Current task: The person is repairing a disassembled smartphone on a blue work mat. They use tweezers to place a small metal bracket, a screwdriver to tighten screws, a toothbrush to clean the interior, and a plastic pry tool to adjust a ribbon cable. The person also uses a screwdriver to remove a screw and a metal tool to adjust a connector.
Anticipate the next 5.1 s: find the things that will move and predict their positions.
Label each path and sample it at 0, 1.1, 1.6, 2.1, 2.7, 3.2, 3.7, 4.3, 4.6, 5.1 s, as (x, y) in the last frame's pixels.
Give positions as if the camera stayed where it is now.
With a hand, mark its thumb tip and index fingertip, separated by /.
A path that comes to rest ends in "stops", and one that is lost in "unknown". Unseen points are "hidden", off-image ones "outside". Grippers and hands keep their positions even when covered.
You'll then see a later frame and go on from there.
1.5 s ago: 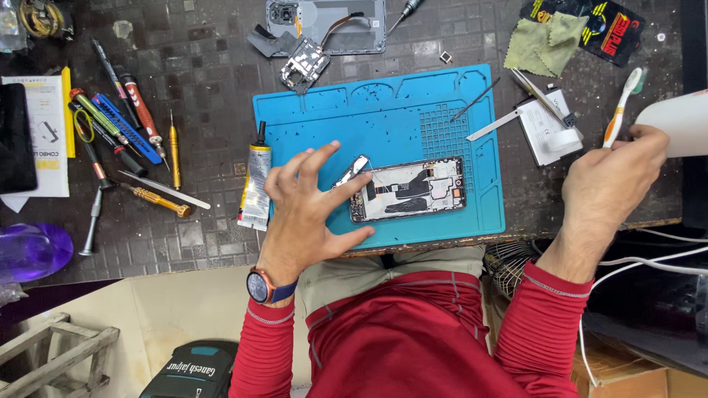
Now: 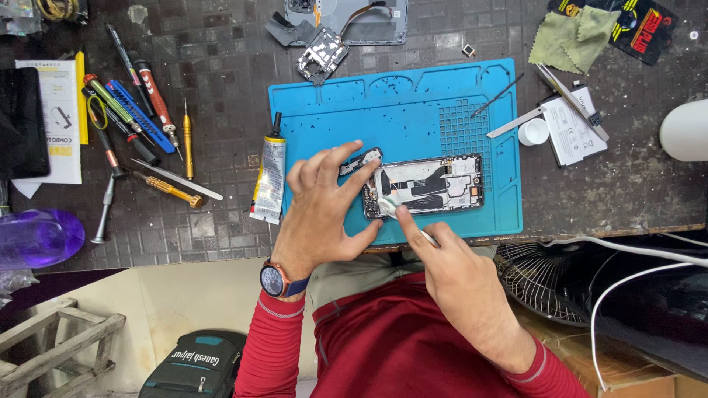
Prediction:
orange and white toothbrush: (424, 235) (415, 233) (429, 237) (416, 232) (413, 229) (439, 225) (416, 231) stops
right hand: (431, 256)/(402, 207) (430, 256)/(387, 203) (440, 260)/(401, 207) (429, 252)/(386, 206) (427, 251)/(388, 206) (446, 248)/(413, 198) (432, 253)/(385, 205) (427, 251)/(386, 207) (425, 255)/(387, 205) (432, 260)/(389, 202)

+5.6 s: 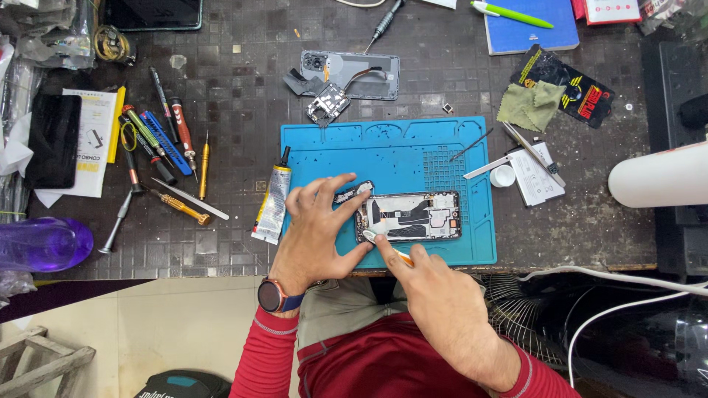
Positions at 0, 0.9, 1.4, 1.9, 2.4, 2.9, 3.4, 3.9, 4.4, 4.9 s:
right hand: (417, 280)/(378, 228) (416, 279)/(376, 229) (418, 271)/(380, 228) (416, 272)/(377, 227) (417, 276)/(379, 229) (417, 272)/(377, 227) (416, 274)/(375, 225) (408, 267)/(381, 222) (417, 273)/(376, 228) (413, 273)/(377, 232)

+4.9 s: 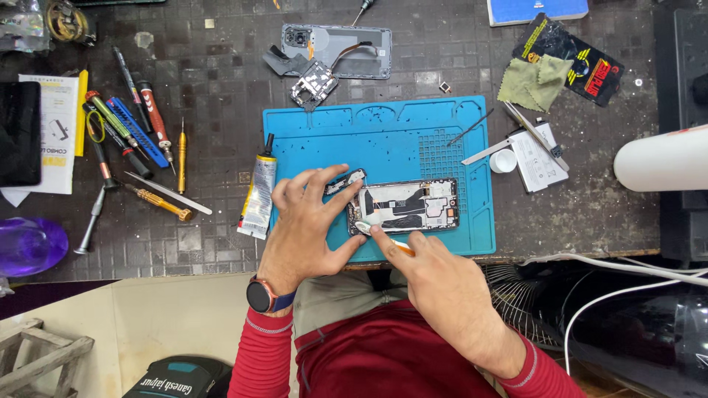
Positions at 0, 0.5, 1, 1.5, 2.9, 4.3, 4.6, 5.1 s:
orange and white toothbrush: (402, 247) (493, 203) (565, 143) stops
orange and black ribbon cable: (347, 50) (347, 50) (347, 50) (347, 50) (347, 50) (355, 44) (378, 76) (405, 173)
right hand: (412, 266)/(374, 225) (485, 215)/(494, 167) (534, 191)/(573, 158) (264, 322)/(270, 273) (265, 322)/(262, 282) (371, 44)/(378, 43) (386, 94)/(376, 98) (395, 174)/(403, 172)

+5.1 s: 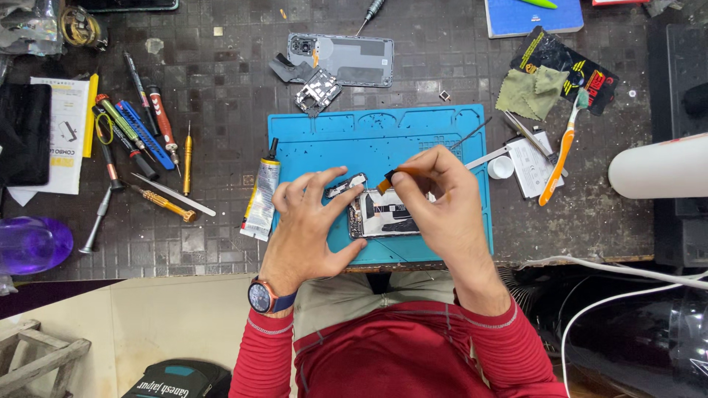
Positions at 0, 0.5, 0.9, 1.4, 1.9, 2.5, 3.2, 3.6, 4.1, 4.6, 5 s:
orange and black ribbon cable: (407, 171) (402, 224) (391, 247) (393, 241) (400, 214) (400, 215) (399, 227) (397, 224) (399, 234) (402, 232) (406, 232)
left hand: (363, 247)/(359, 191) (361, 246)/(361, 200) (362, 244)/(362, 214) (361, 235)/(361, 227) stops
right hand: (396, 174)/(404, 172) (386, 225)/(388, 209) (379, 233)/(372, 215) (379, 230)/(372, 215) (411, 222)/(409, 210) (416, 220)/(413, 209) (412, 242)/(411, 232) (398, 239)/(397, 217) (383, 231)/(386, 213) stops

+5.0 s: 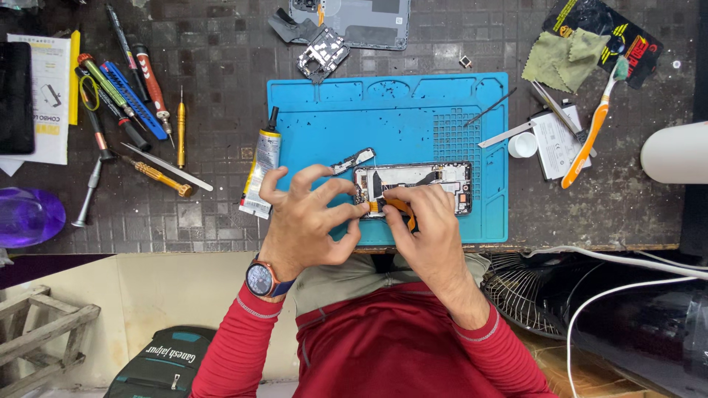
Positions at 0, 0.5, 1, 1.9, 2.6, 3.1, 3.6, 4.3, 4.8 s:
orange and black ribbon cable: (409, 216) (411, 216) (410, 216) (383, 228) (380, 223) (379, 221) (377, 223) (380, 222) (384, 222)
left hand: (354, 220)/(360, 214) (355, 215)/(359, 209) (356, 214)/(359, 207) (363, 218)/(361, 208) (359, 219)/(360, 209) (359, 216)/(360, 206) (360, 218)/(362, 206) (361, 222)/(361, 204) (364, 238)/(359, 205)

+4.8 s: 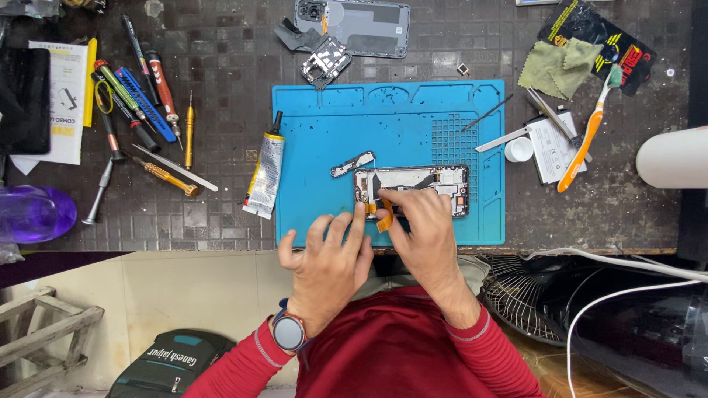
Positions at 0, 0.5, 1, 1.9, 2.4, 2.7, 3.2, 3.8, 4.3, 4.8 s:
orange and black ribbon cable: (385, 222) (389, 225) (389, 224) (400, 204) (404, 207) (406, 207) (406, 199) stops
left hand: (365, 238)/(360, 206) (363, 235)/(359, 206) (363, 249)/(361, 212) (362, 244)/(361, 210) (370, 212)/(374, 193) (395, 216)/(394, 199) (396, 216)/(397, 199) (393, 219)/(396, 199) (393, 228)/(396, 199) (412, 232)/(422, 198)
right hand: (383, 213)/(384, 193) (382, 210)/(385, 192) (380, 211)/(385, 194) (411, 207)/(414, 203) (420, 215)/(418, 207) (420, 210)/(421, 200) (420, 199)/(428, 191) (423, 196)/(433, 187) (431, 195)/(439, 188) (435, 194)/(444, 191)

